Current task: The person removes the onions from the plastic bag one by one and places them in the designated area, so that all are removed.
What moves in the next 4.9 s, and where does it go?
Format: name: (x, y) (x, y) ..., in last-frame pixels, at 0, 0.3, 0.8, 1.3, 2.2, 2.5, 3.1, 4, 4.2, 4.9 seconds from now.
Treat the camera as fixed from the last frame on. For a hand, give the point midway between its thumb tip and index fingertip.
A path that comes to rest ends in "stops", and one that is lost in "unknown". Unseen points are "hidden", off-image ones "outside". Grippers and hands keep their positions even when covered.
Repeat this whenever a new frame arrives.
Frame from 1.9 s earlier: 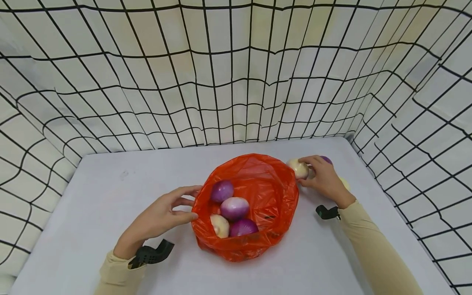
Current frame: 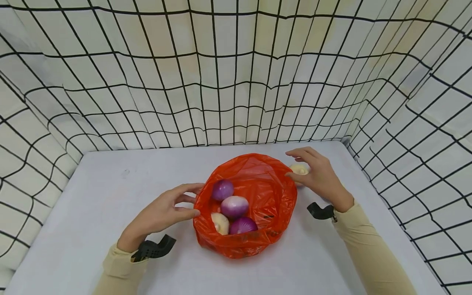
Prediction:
pale purple and white onion: (235, 206) (235, 206) (235, 206) (235, 206) (235, 207) (235, 206) (236, 205) (241, 197) (243, 196) (254, 193)
right hand: (277, 165) (267, 166) (246, 175) (236, 191) (228, 206) (228, 206) (229, 203) (234, 195) (237, 193) (249, 189)

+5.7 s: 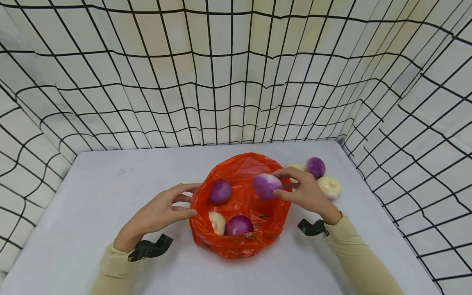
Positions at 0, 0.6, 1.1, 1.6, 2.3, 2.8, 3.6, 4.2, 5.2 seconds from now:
pale purple and white onion: (268, 186) (284, 183) (299, 181) (308, 183) (306, 191) stops
right hand: (263, 185) (280, 182) (294, 181) (302, 184) (298, 192) (296, 194) (294, 191) (267, 197) (240, 222)

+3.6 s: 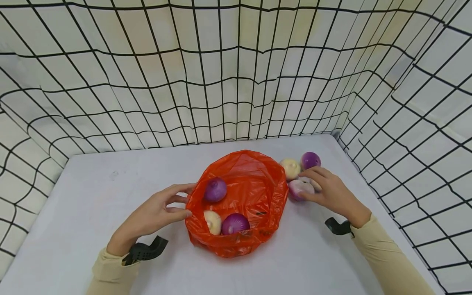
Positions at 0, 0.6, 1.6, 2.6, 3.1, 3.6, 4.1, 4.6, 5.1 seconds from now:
large dark purple onion: (235, 225) (235, 225) (235, 225) (235, 225) (233, 230) (236, 224) (242, 218) (250, 209) (264, 200)
right hand: (290, 186) (262, 194) (236, 220) (226, 228) (226, 231) (230, 224) (237, 217) (245, 208) (261, 199)

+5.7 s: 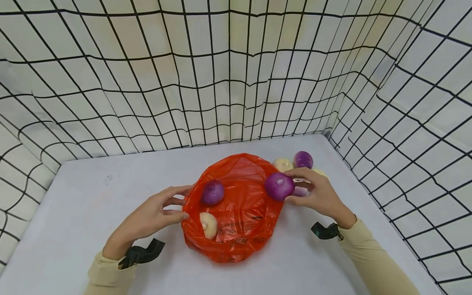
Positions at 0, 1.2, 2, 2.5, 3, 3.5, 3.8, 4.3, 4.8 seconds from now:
large dark purple onion: (280, 186) (315, 179) (325, 192) (323, 198) (321, 200) stops
right hand: (276, 187) (310, 181) (320, 193) (317, 199) (315, 199) (314, 198) (318, 193) (301, 181) (268, 177)

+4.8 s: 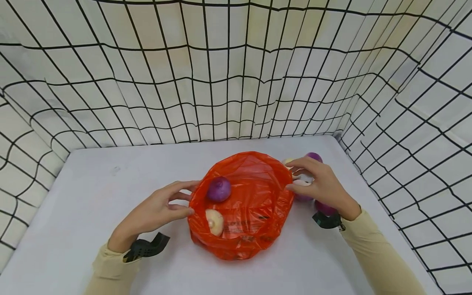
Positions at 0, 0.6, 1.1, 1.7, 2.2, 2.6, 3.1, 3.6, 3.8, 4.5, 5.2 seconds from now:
white onion with purple tinge: (215, 222) (215, 222) (215, 222) (215, 222) (215, 222) (214, 224) (217, 222) (222, 217) (226, 213) (240, 205) (260, 195)
right hand: (278, 177) (243, 180) (217, 195) (207, 213) (203, 222) (203, 224) (207, 222) (216, 215) (219, 213) (234, 204) (255, 195)

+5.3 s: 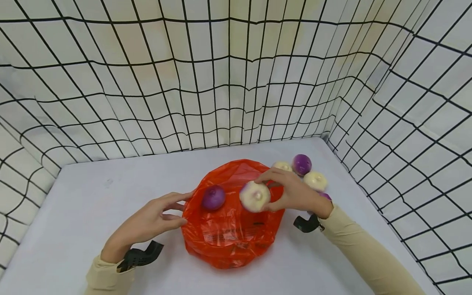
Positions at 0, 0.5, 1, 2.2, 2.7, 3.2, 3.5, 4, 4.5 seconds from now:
white onion with purple tinge: (255, 196) (276, 186) (300, 178) (339, 180) (342, 188) (340, 193) stops
right hand: (250, 197) (271, 187) (296, 179) (333, 181) (336, 189) (334, 193) (334, 194) (339, 187) (327, 177)

